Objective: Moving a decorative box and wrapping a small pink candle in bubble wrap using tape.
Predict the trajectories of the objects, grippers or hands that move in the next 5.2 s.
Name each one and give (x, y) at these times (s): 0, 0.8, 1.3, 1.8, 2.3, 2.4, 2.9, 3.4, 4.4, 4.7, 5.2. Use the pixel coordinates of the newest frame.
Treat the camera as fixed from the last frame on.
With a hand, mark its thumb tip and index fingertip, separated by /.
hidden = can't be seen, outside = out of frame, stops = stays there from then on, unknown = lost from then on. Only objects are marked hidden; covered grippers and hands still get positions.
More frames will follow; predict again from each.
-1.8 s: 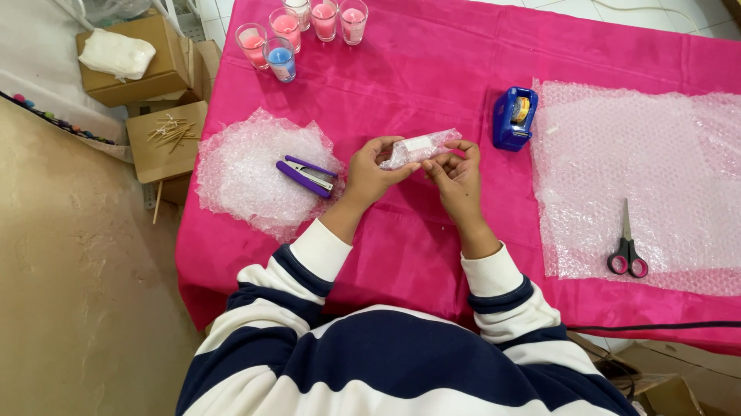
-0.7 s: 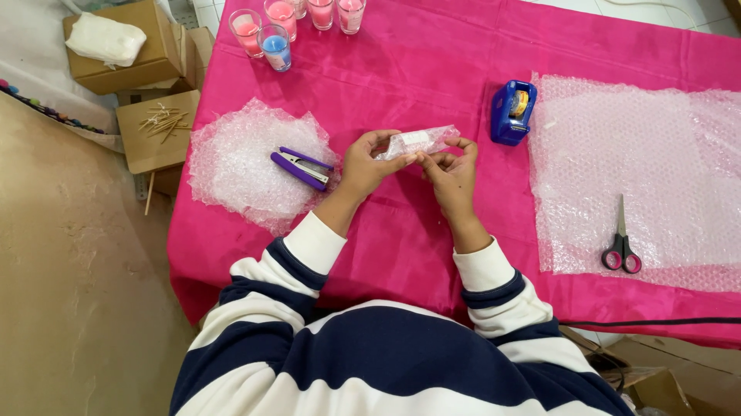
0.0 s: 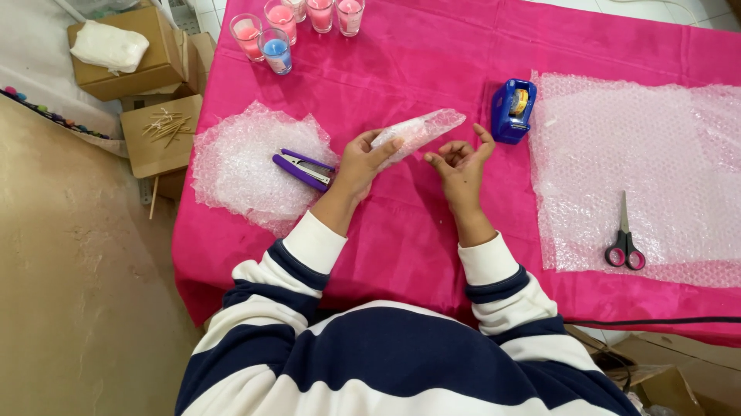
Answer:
pink candle in bubble wrap: (412, 135) (428, 134) (408, 136) (415, 146) (415, 145) (415, 146) (413, 150) (410, 157) (418, 161) stops
left hand: (401, 141)/(394, 130) (381, 125)/(380, 124) (401, 141)/(394, 127) (403, 143)/(394, 131) (404, 148)/(394, 130) (405, 149)/(396, 131) (411, 156)/(411, 140) (416, 163)/(410, 151) (419, 171)/(415, 160) (421, 174)/(417, 152) (422, 174)/(416, 152)
right hand: (424, 154)/(474, 125) (445, 151)/(449, 140) (434, 153)/(434, 144) (431, 146)/(443, 138) (429, 150)/(432, 135) (427, 151)/(432, 137) (425, 152)/(425, 146) (423, 158)/(420, 154) (428, 149)/(439, 135) (426, 149)/(436, 140) (424, 151)/(435, 142)

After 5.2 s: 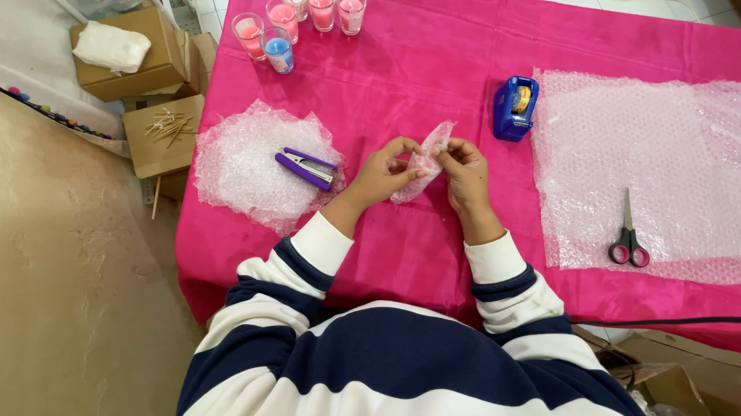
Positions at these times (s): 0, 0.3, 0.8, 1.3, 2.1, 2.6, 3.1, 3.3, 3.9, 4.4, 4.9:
left hand: (427, 173)/(421, 151) (426, 171)/(425, 159) (427, 171)/(423, 153) (425, 169)/(423, 151) (426, 170)/(423, 141) (426, 169)/(423, 140) (424, 164)/(425, 147) (427, 166)/(424, 155) (418, 161)/(412, 158) (420, 166)/(414, 160) (421, 166)/(417, 157)
right hand: (429, 150)/(440, 141) (430, 150)/(440, 141) (430, 151)/(439, 142) (429, 155)/(439, 135) (431, 152)/(436, 139) (428, 157)/(430, 144) (435, 157)/(426, 162) (432, 159)/(426, 163) (415, 172)/(429, 151) (416, 170)/(421, 152) (414, 171)/(422, 163)

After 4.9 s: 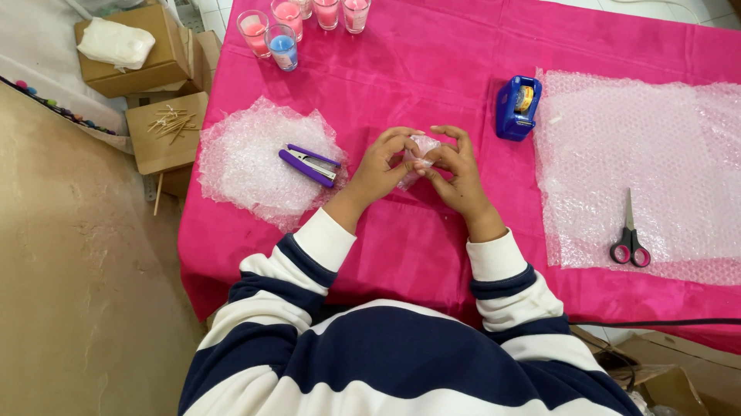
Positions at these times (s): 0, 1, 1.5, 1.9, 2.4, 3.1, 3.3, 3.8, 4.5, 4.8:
left hand: (424, 163)/(420, 154) (420, 160)/(415, 156) (424, 164)/(419, 159) (424, 163)/(418, 157) (425, 160)/(416, 145) (426, 164)/(417, 133) (424, 164)/(422, 150) (425, 162)/(418, 155) (425, 166)/(421, 149) (425, 163)/(420, 156)
right hand: (417, 167)/(425, 159) (417, 166)/(425, 148) (415, 168)/(417, 151) (417, 166)/(424, 157) (418, 165)/(426, 153) (420, 164)/(429, 150) (418, 164)/(425, 155) (416, 162)/(427, 154) (417, 166)/(446, 126) (416, 166)/(443, 133)

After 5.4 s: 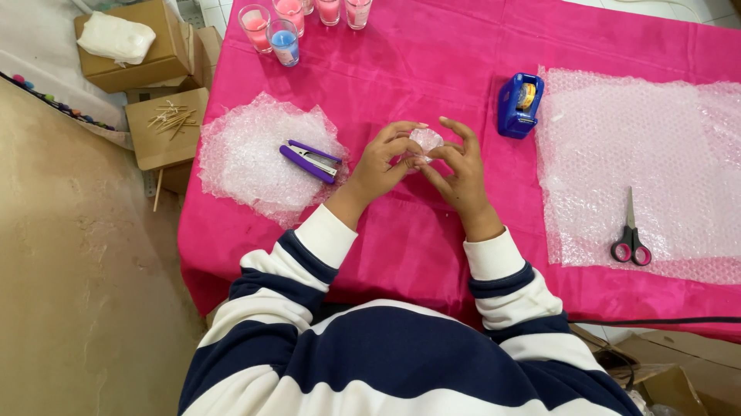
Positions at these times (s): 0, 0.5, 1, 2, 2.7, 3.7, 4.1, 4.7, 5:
left hand: (426, 160)/(424, 154) (424, 157)/(419, 125) (405, 154)/(421, 138) (413, 130)/(417, 120) (428, 117)/(426, 107) (428, 124)/(427, 104) (423, 119)/(427, 108) (423, 130)/(421, 115) (421, 130)/(420, 117)
right hand: (418, 161)/(429, 152) (418, 161)/(441, 135) (415, 169)/(447, 124) (417, 169)/(440, 126) (439, 142)/(440, 121) (429, 118)/(435, 108) (431, 121)/(434, 110) (436, 123)/(431, 119) (437, 130)/(439, 104)

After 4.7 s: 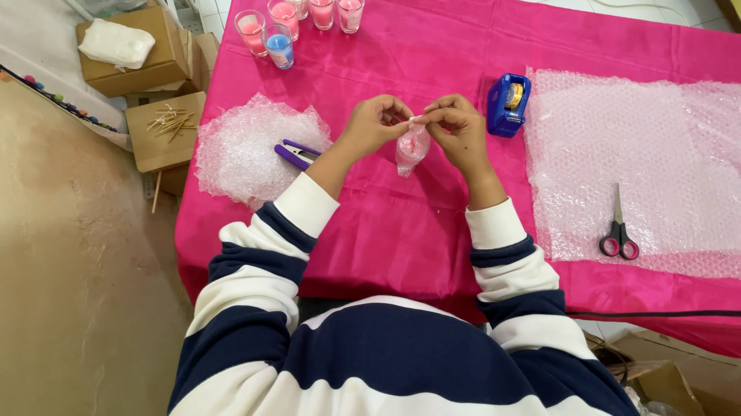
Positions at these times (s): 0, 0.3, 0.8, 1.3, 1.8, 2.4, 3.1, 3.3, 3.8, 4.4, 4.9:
left hand: (413, 128)/(412, 114) (412, 128)/(411, 116) (412, 147)/(409, 121) (409, 158)/(409, 136) (408, 167)/(410, 148) (405, 163)/(401, 151) (401, 161)/(399, 154) (403, 162)/(400, 155) (400, 164)/(400, 158) (406, 162)/(405, 158) (407, 161)/(413, 137)
right hand: (426, 121)/(421, 117) (427, 128)/(429, 102) (424, 131)/(425, 123) (425, 148)/(423, 139) (422, 158)/(420, 149) (416, 169)/(417, 155) (412, 169)/(412, 158) (416, 162)/(416, 158) (418, 156)/(413, 153) (418, 161)/(421, 158) (419, 162)/(424, 147)

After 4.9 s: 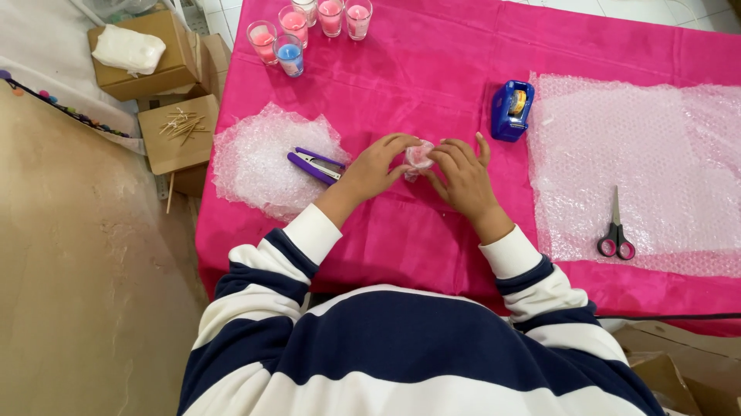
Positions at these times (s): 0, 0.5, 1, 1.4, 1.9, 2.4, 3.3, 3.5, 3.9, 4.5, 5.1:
pink candle in bubble wrap: (418, 158) (421, 157) (421, 159) (419, 160) (419, 160) (422, 147) (419, 127) (427, 122) (439, 129) (430, 130) (429, 134)
left hand: (413, 169)/(419, 147) (414, 173)/(417, 138) (411, 172)/(411, 159) (412, 171)/(411, 159) (413, 173)/(414, 152) (425, 155)/(416, 129) (404, 125)/(395, 112) (412, 132)/(398, 112) (416, 134)/(414, 124) (424, 136)/(418, 115) (425, 143)/(424, 120)
right hand: (424, 170)/(429, 156) (412, 176)/(416, 157) (421, 176)/(429, 164) (424, 172)/(431, 160) (423, 174)/(433, 162) (445, 140)/(449, 115) (458, 129)/(458, 123) (463, 131)/(456, 118) (445, 139)/(445, 122) (447, 136)/(454, 123) (442, 139)/(442, 124)

